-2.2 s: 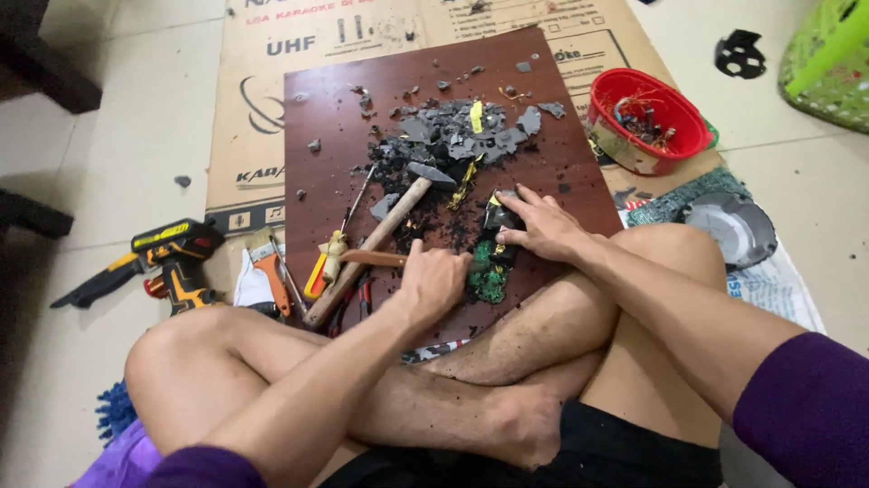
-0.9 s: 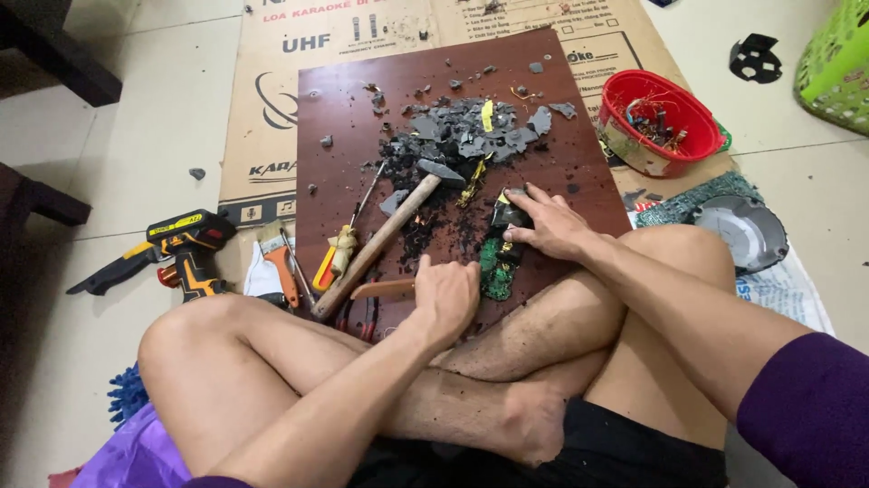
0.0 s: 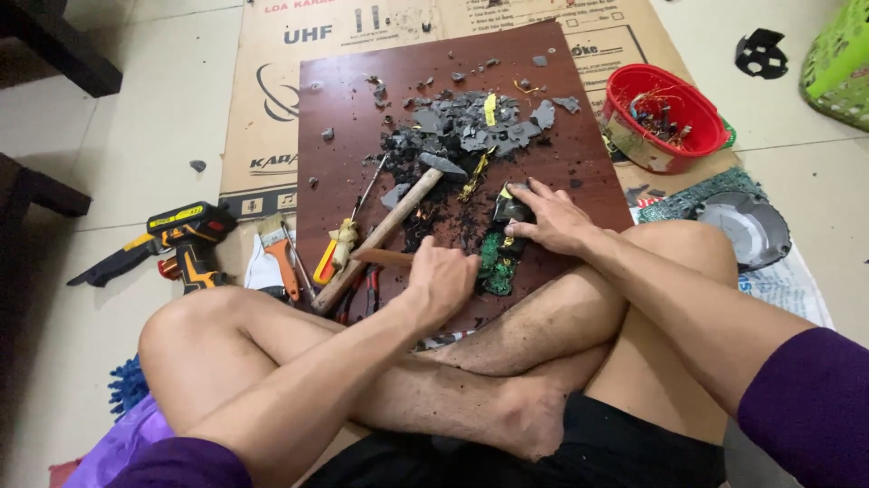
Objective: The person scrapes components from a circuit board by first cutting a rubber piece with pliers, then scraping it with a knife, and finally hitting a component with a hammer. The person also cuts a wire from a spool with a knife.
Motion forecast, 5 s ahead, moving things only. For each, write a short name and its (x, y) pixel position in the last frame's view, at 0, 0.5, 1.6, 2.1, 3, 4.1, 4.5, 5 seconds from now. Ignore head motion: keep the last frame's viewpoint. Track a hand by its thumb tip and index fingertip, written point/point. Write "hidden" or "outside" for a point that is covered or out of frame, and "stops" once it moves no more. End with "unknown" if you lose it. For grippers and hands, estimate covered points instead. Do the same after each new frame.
wooden-handled knife: (406, 260) (414, 278) (382, 313) (398, 323) (398, 317) (459, 338) (472, 337) (460, 339)
left hand: (462, 271)/(461, 277) (474, 276)/(473, 284) (434, 280)/(435, 288) (445, 282)/(444, 293) (448, 282)/(446, 290) (463, 288)/(472, 299) (467, 280)/(473, 290) (461, 287)/(471, 297)
right hand: (504, 229)/(510, 187) (506, 229)/(511, 186) (530, 241)/(565, 223) (523, 266)/(539, 222) stops

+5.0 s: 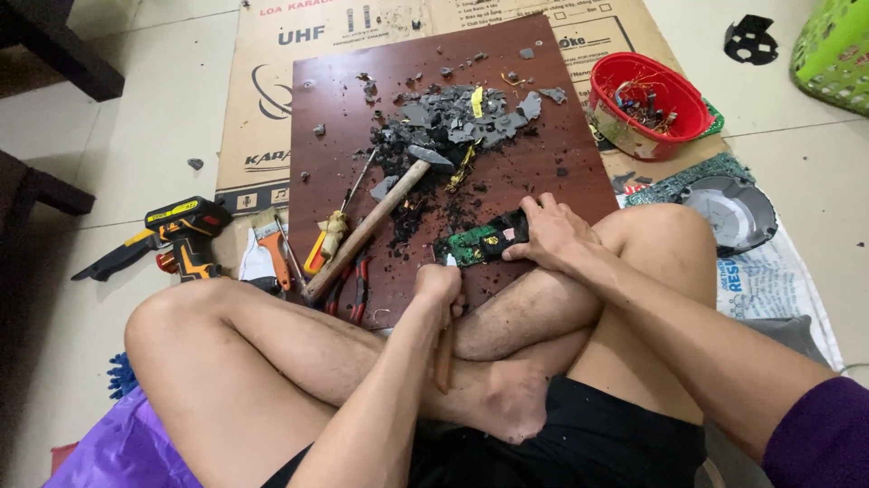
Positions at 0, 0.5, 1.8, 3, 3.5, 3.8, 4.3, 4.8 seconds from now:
wooden-handled knife: (447, 328) (439, 314) (443, 318) (420, 313) (346, 306) (344, 269) (349, 269) (377, 299)
left hand: (447, 277)/(458, 287) (448, 281)/(440, 284) (444, 270)/(453, 277) (436, 263)/(440, 269) (409, 269)/(412, 270) (396, 256)/(401, 265) (411, 251)/(407, 261) (422, 266)/(422, 274)
right hand: (508, 255)/(526, 212) (507, 255)/(525, 214) (508, 255)/(524, 213) (507, 256)/(524, 213) (507, 254)/(514, 204) (507, 254)/(504, 202) stops

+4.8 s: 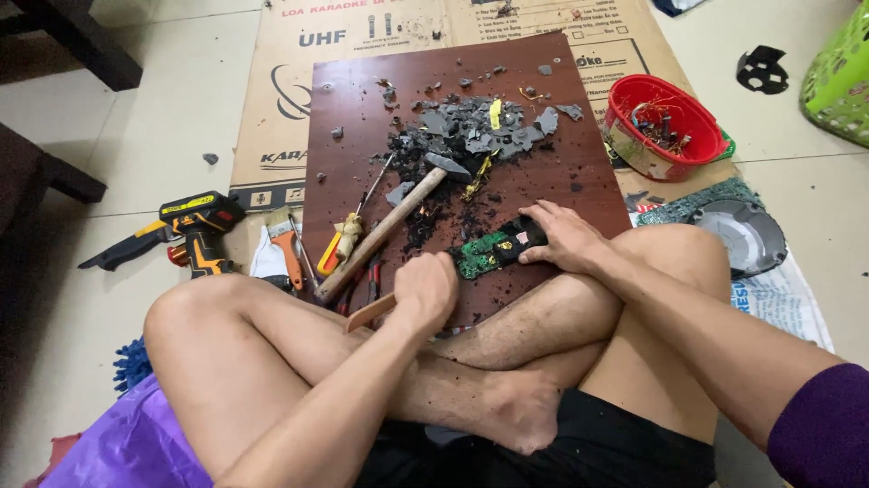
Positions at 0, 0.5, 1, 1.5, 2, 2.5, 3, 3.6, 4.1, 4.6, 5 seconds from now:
wooden-handled knife: (391, 301) (390, 312) (375, 323) (455, 281) (455, 275) (450, 260) (450, 262) (411, 337) (413, 346) (419, 344) (429, 268)
green circuit board with black casing: (511, 244) (509, 245) (510, 245) (509, 245) (510, 245) (512, 243) (517, 241) (557, 183) (550, 188) (499, 245) (495, 257)
left hand: (438, 271)/(436, 279) (443, 281)/(443, 286) (454, 288)/(438, 290) (465, 292)/(462, 299) (470, 289)/(469, 297) (461, 281)/(456, 283) (442, 273)/(433, 270) (429, 293)/(428, 294) (434, 298)/(431, 290) (435, 291)/(434, 280) (440, 293)/(433, 294)
right hand: (520, 264)/(519, 212) (520, 264)/(521, 211) (519, 261)/(522, 211) (518, 263)/(521, 212) (518, 266)/(522, 213) (519, 263)/(523, 212) (523, 263)/(542, 215) (557, 211)/(572, 182) (560, 217)/(572, 199) (510, 259)/(523, 231) (509, 277)/(509, 234)

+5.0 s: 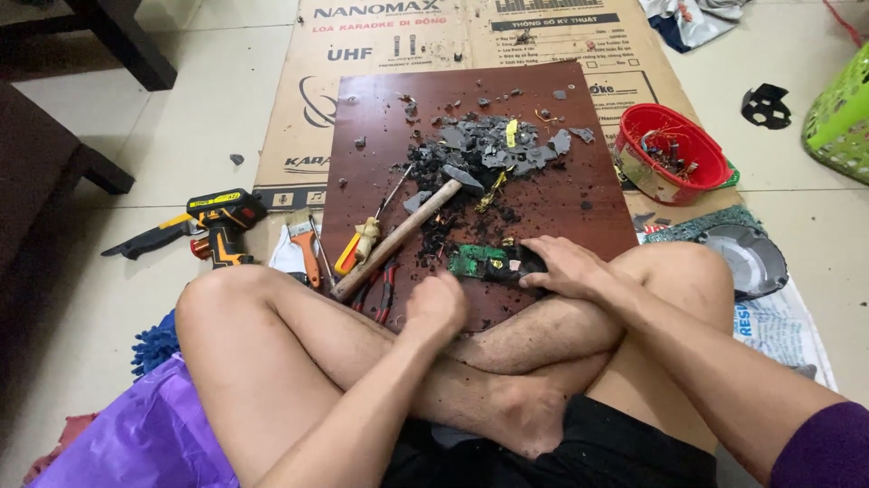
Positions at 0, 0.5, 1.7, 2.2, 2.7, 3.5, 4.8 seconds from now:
wooden-handled knife: (445, 271) (480, 292) (449, 333) (445, 257) (459, 256) (458, 271) (459, 269)
left hand: (454, 295)/(447, 297) (468, 307)/(462, 301) (468, 272)/(462, 291) (437, 268)/(430, 281) (449, 269)/(447, 276) (445, 281)/(441, 292) (446, 277)/(441, 294)

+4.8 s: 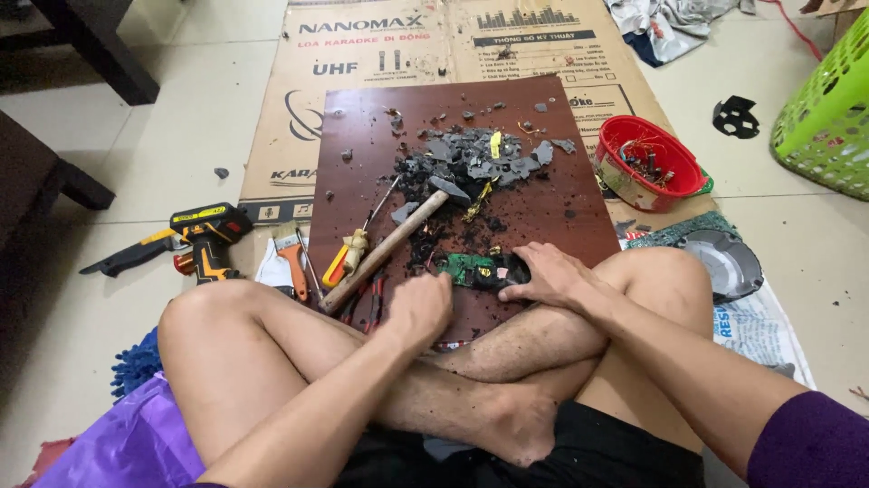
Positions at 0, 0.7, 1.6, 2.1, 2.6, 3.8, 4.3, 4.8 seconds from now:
wooden-handled knife: (445, 277) (373, 297) (415, 292) (416, 296) (395, 277) (389, 266) (382, 282) (399, 263)
green circuit board with black casing: (497, 271) (533, 246) (495, 239) (506, 242) (506, 241) (539, 220) (545, 231) (545, 231)
small black component: hidden hidden hidden hidden hidden hidden (504, 222) (448, 230)
left hand: (433, 285)/(429, 302) (409, 285)/(404, 286) (425, 295)/(412, 298) (425, 295)/(414, 296) (417, 279)/(415, 275) (397, 267)/(391, 267) (387, 275)/(382, 266) (401, 279)/(396, 272)
right hand: (500, 294)/(516, 251) (528, 265)/(541, 236) (505, 266)/(518, 237) (498, 273)/(537, 253) (515, 262)/(535, 235) (536, 234)/(566, 212) (500, 230)/(502, 221) (434, 247)/(442, 231)

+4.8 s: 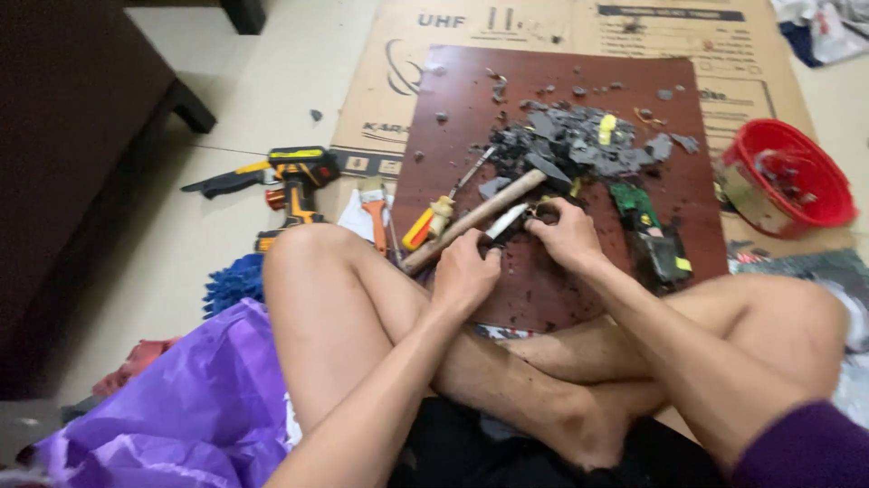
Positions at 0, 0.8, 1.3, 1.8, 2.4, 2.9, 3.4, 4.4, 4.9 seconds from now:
wooden-handled knife: (486, 237) (477, 257) stops
small black component: (545, 213) (543, 274) (546, 277) (546, 225) (531, 250) (554, 251) (584, 253) (586, 267) (581, 267)
red spool of copper wire: (276, 198) (276, 198) (276, 198) (276, 198) (253, 184) (361, 205) (548, 241) (548, 295) (527, 279)
left hand: (495, 255)/(488, 246) (547, 289)/(538, 276) (543, 289)/(536, 280) (424, 198)/(422, 194) (256, 201)/(248, 185) (281, 168)/(267, 191) (529, 222)/(537, 249) (545, 278)/(535, 294) (530, 273)/(521, 268)
right hand: (527, 229)/(537, 213) (557, 286)/(555, 272) (563, 283)/(558, 273) (556, 222)/(562, 215) (537, 235)/(533, 245) (639, 214)/(552, 228) (616, 239)/(585, 251) (611, 254)/(595, 260) (599, 273)/(583, 277)

